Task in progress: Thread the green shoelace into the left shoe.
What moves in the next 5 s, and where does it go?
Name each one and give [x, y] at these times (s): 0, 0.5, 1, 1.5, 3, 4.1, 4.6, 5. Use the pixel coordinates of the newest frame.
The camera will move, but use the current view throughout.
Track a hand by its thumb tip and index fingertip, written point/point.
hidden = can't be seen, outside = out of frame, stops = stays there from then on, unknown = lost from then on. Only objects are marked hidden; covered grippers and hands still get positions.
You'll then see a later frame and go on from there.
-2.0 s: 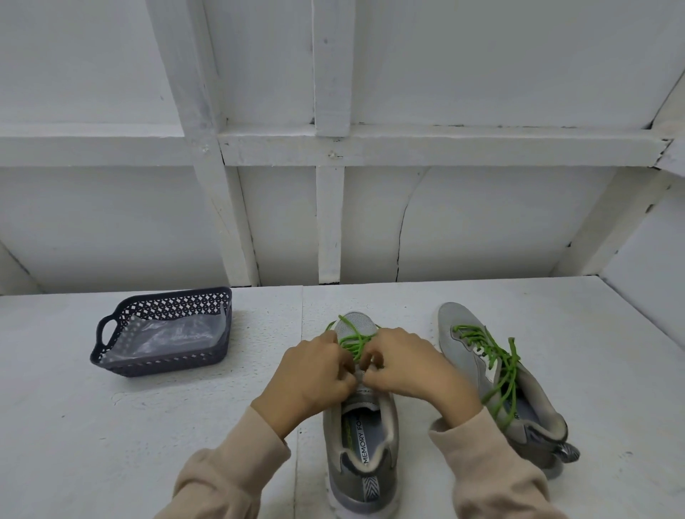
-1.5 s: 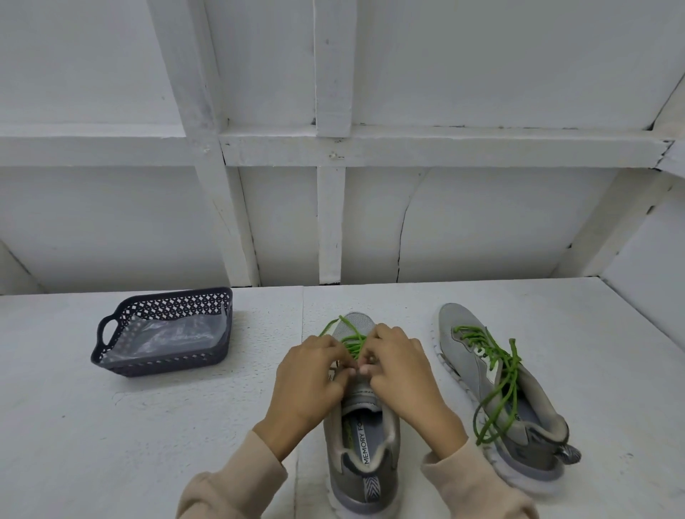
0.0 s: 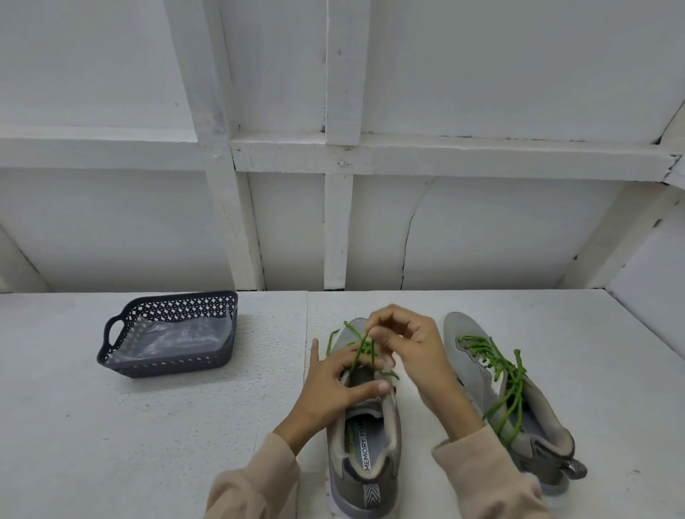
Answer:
green shoelace: [364, 347] [367, 345] [359, 350] [359, 349] [360, 349] [359, 322] [363, 341] [361, 345]
left hand: [390, 383]/[385, 365] [362, 365]/[369, 344] [347, 311]/[346, 321] [336, 322]/[332, 307] [294, 304]/[313, 300] [387, 360]/[386, 358] [373, 335]/[386, 351] [383, 347]/[390, 359]
right hand: [366, 330]/[365, 331] [377, 288]/[374, 286] [375, 313]/[374, 311] [377, 308]/[374, 304] [408, 304]/[406, 301] [364, 245]/[361, 244] [361, 319]/[382, 341] [347, 332]/[352, 339]

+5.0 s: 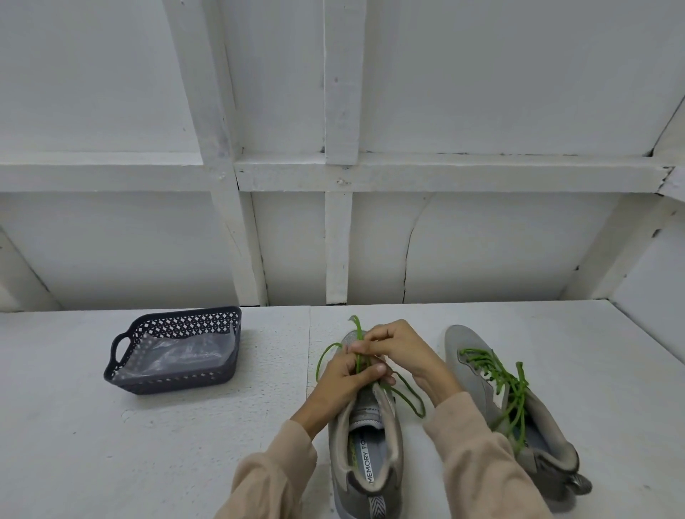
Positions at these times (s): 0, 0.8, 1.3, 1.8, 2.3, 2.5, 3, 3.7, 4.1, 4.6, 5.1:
green shoelace: [362, 360] [356, 324] [362, 352] [360, 332] [360, 352] [360, 351] [357, 353] [355, 354] [357, 359] [364, 363] [360, 366]
left hand: [384, 361]/[391, 373] [389, 364]/[392, 370] [389, 369]/[388, 367] [388, 373]/[380, 353] [372, 319]/[368, 319] [366, 294]/[369, 292] [350, 292]/[351, 292] [330, 305]/[331, 294] [340, 305]/[340, 285] [290, 305]/[291, 294] [308, 307]/[309, 296]
right hand: [348, 346]/[353, 354] [346, 274]/[363, 278] [353, 348]/[357, 346] [349, 260]/[356, 262] [353, 264]/[358, 261] [356, 279]/[357, 265] [410, 257]/[424, 251] [452, 290]/[451, 269] [339, 325]/[339, 323] [388, 345]/[396, 350] [348, 322]/[350, 325]

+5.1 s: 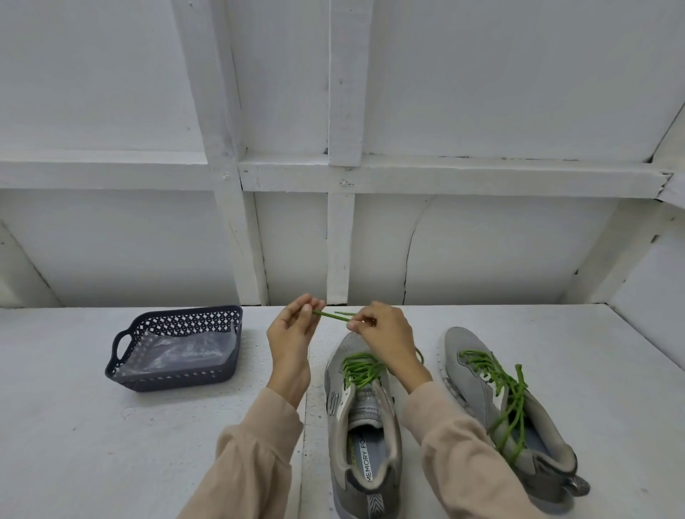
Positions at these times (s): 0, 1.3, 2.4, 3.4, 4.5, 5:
left hand: [309, 307]/[311, 296] [349, 392]/[344, 389] [341, 383]/[359, 367] [349, 393]/[347, 380] [357, 400]/[354, 391] [354, 384]/[360, 376]
right hand: [349, 322]/[351, 325] [397, 387]/[392, 385] [384, 388]/[381, 391] [382, 385]/[385, 391] [375, 405]/[371, 382] [369, 389]/[363, 385]

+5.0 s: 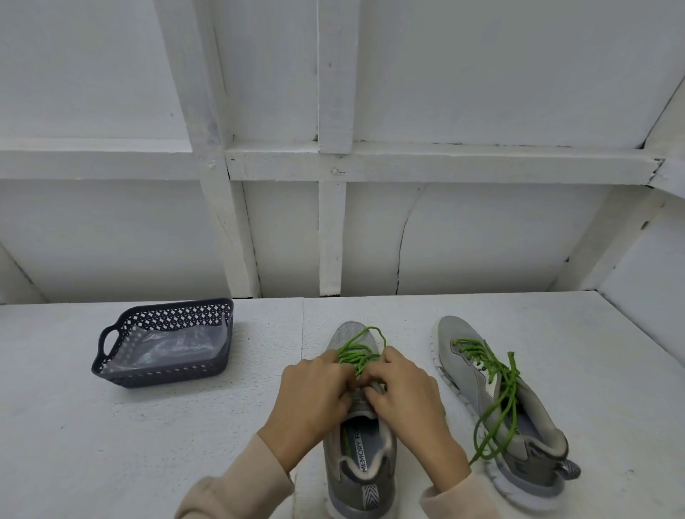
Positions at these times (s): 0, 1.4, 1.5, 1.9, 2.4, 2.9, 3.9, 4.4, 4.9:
green shoelace: [358, 353] [358, 350] [355, 350] [357, 371] [360, 320] [361, 357] [353, 353] [357, 353] [358, 348]
left hand: [347, 375]/[353, 367] [378, 410]/[365, 364] [382, 399]/[370, 359] [389, 390]/[383, 352] [385, 392]/[377, 369] [383, 390]/[371, 372] [383, 387]/[374, 371] [390, 386]/[382, 358] [391, 395]/[375, 354]
right hand: [363, 379]/[357, 376] [355, 382]/[353, 372] [353, 381]/[351, 372] [351, 354]/[352, 350] [372, 161]/[377, 159] [368, 297]/[361, 263] [348, 343]/[337, 330] [348, 362]/[355, 364] [343, 323]/[349, 326]

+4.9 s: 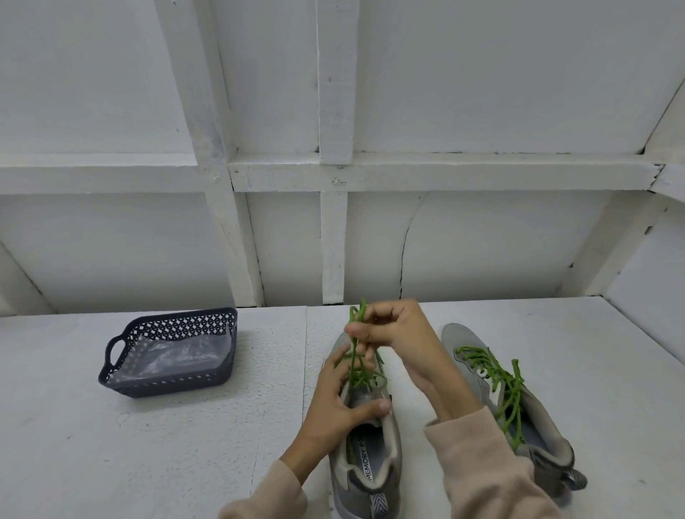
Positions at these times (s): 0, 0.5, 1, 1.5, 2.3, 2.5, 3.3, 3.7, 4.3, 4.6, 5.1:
left hand: [394, 404]/[377, 363] [389, 405]/[368, 361] [369, 352]/[364, 346] [364, 286]/[362, 271] [311, 283]/[317, 279] [316, 283]/[319, 278] [263, 284]/[270, 269] [317, 353]/[325, 354] [330, 402]/[333, 398] [326, 400]/[333, 397] [327, 397]/[334, 396]
right hand: [345, 332]/[351, 335] [353, 282]/[359, 286] [360, 271]/[358, 273] [368, 248]/[366, 259] [360, 288]/[352, 302] [321, 323]/[316, 341] [378, 353]/[372, 367] [398, 356]/[393, 351] [395, 386]/[395, 391] [395, 390]/[395, 393] [391, 391]/[392, 397]

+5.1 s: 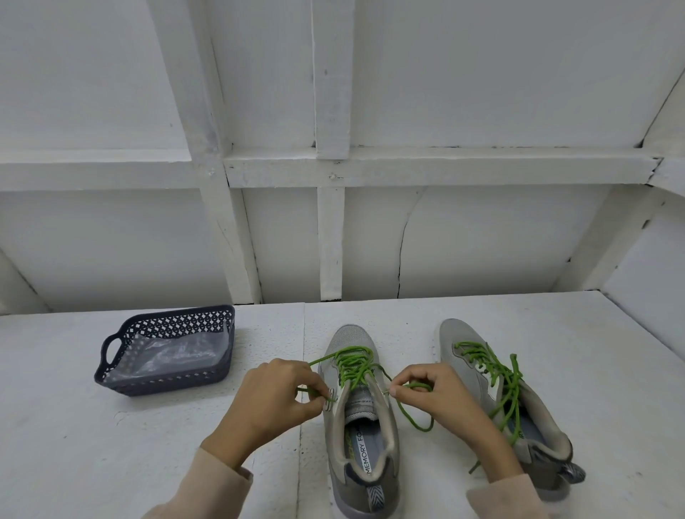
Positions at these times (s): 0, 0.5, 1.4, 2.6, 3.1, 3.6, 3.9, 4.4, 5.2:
left hand: [325, 394]/[332, 392] [334, 386]/[341, 383] [358, 402]/[353, 383] [374, 399]/[365, 394] [365, 392]/[357, 387] [340, 398]/[341, 388] [351, 403]/[352, 390] [349, 408]/[355, 386] [396, 417]/[355, 335]
right hand: [389, 387]/[391, 393] [385, 393]/[383, 393] [377, 394]/[378, 395] [378, 399]/[378, 396] [368, 402]/[359, 377] [345, 398]/[345, 394] [346, 400]/[349, 405] [371, 373]/[370, 376] [365, 310]/[364, 319]

